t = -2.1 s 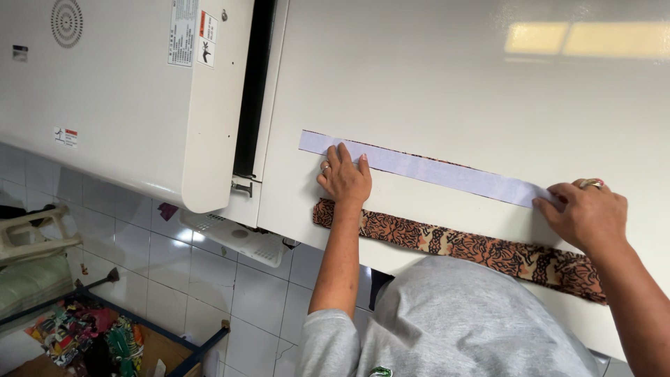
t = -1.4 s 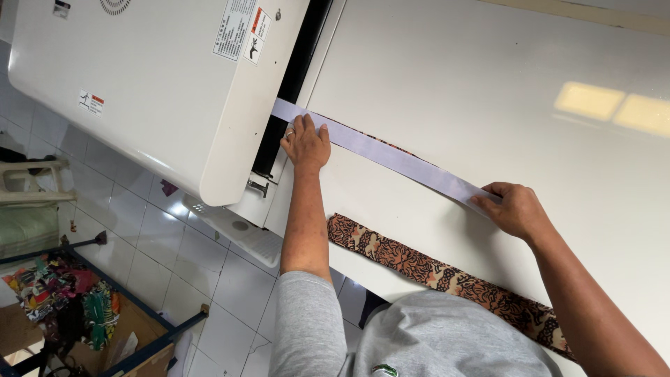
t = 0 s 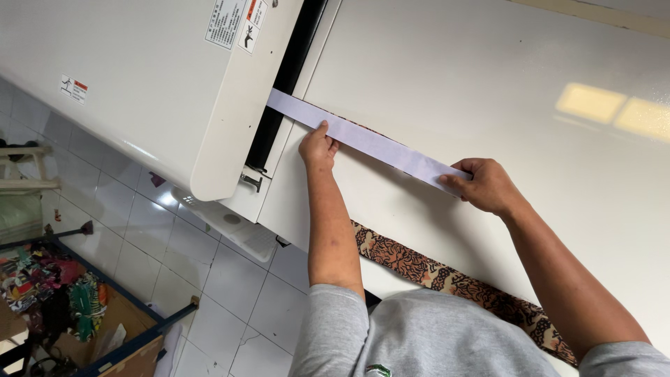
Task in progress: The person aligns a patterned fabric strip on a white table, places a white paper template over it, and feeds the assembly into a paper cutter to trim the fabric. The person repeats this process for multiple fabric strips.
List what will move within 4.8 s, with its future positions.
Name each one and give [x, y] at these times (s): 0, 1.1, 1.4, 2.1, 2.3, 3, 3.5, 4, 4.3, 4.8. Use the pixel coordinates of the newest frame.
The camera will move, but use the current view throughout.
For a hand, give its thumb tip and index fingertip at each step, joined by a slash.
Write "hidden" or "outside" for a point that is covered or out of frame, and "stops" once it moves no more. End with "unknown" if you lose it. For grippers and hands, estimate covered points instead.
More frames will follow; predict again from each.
white paper strip with patterned fabric backing: [364, 140] [354, 137] [352, 136] [343, 131] [343, 130] [340, 129] [340, 129] [333, 130] [313, 142] [313, 142]
left hand: [324, 122]/[325, 125] [342, 134]/[339, 140] [339, 132]/[337, 137] [345, 139]/[316, 128] [354, 143]/[323, 129] [354, 142]/[319, 129] [356, 148]/[335, 132] [360, 167]/[344, 149] [346, 226]/[320, 214] [321, 222]/[315, 219]
right hand: [442, 179]/[449, 181] [422, 175]/[429, 171] [417, 174]/[424, 170] [405, 170]/[418, 154] [403, 169]/[417, 153] [398, 162]/[404, 155] [392, 161]/[407, 142] [383, 188]/[387, 157] [464, 210]/[474, 186] [627, 280]/[650, 273]

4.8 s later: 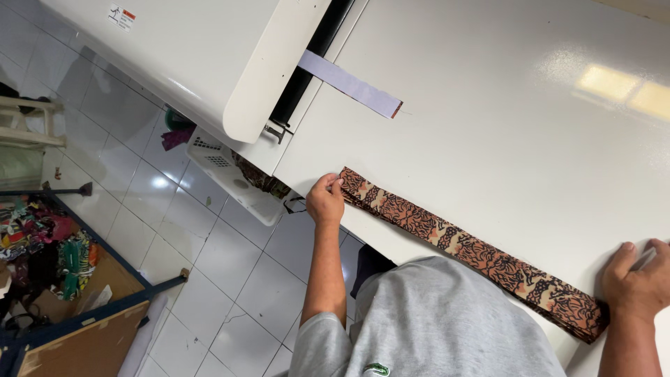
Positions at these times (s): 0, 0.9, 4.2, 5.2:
brown patterned fabric strip: hidden [465, 253] [502, 204] [502, 204]
left hand: [340, 180]/[334, 178] [382, 197]/[377, 195] [404, 198]/[381, 171] [444, 197]/[450, 198]
right hand: [631, 255]/[654, 250] [620, 255]/[639, 250] outside [530, 296]/[521, 272]

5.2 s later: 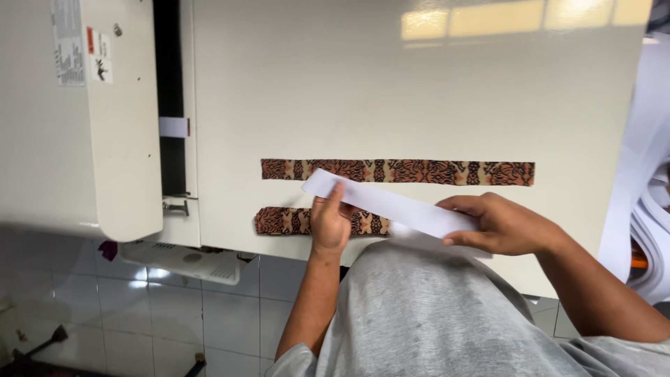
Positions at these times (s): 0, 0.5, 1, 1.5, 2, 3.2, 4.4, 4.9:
brown patterned fabric strip: [398, 171] [398, 171] [398, 171] [398, 171] [398, 171] [391, 156] [280, 118] [274, 116]
white paper strip: [396, 208] [407, 185] [401, 166] [404, 168] [404, 169] [391, 169] [290, 131] [285, 131]
left hand: [337, 188]/[346, 183] [261, 173]/[259, 171] [266, 166]/[262, 169] [268, 167]/[263, 172] [269, 170]/[264, 171] [312, 166]/[282, 161] [218, 125]/[193, 131] [210, 119]/[183, 129]
right hand: [447, 240]/[435, 219] [506, 192]/[517, 194] [515, 166]/[525, 163] [511, 167]/[523, 164] [507, 170]/[520, 163] [492, 178]/[501, 169] [380, 138]/[390, 128] [372, 136]/[381, 129]

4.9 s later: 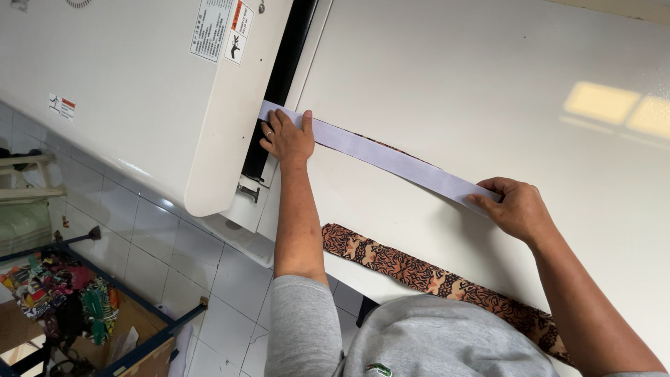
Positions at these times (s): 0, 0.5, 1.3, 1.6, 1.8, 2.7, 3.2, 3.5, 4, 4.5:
brown patterned fabric strip: [381, 143] [375, 141] [362, 136] [340, 127] [340, 129] [328, 124] [328, 122] [322, 122] [326, 120] [326, 126]
white paper strip: [379, 155] [373, 151] [362, 148] [357, 146] [354, 146] [348, 142] [342, 139] [340, 139] [338, 135] [331, 138]
left hand: [309, 113]/[277, 111] [348, 157]/[351, 160] [320, 135]/[317, 138] [319, 134]/[313, 136] [317, 135]/[313, 136] [355, 144]/[328, 129] [343, 142]/[341, 145] [343, 145]/[330, 147] [365, 154]/[343, 142] [337, 233]/[315, 225]
right hand: [471, 199]/[480, 192] [460, 190]/[471, 176] [444, 182]/[450, 176] [437, 179]/[444, 173] [432, 178]/[441, 169] [418, 174]/[427, 161] [408, 168]/[417, 160] [403, 168]/[413, 156] [408, 170]/[422, 157] [626, 255]/[634, 260]

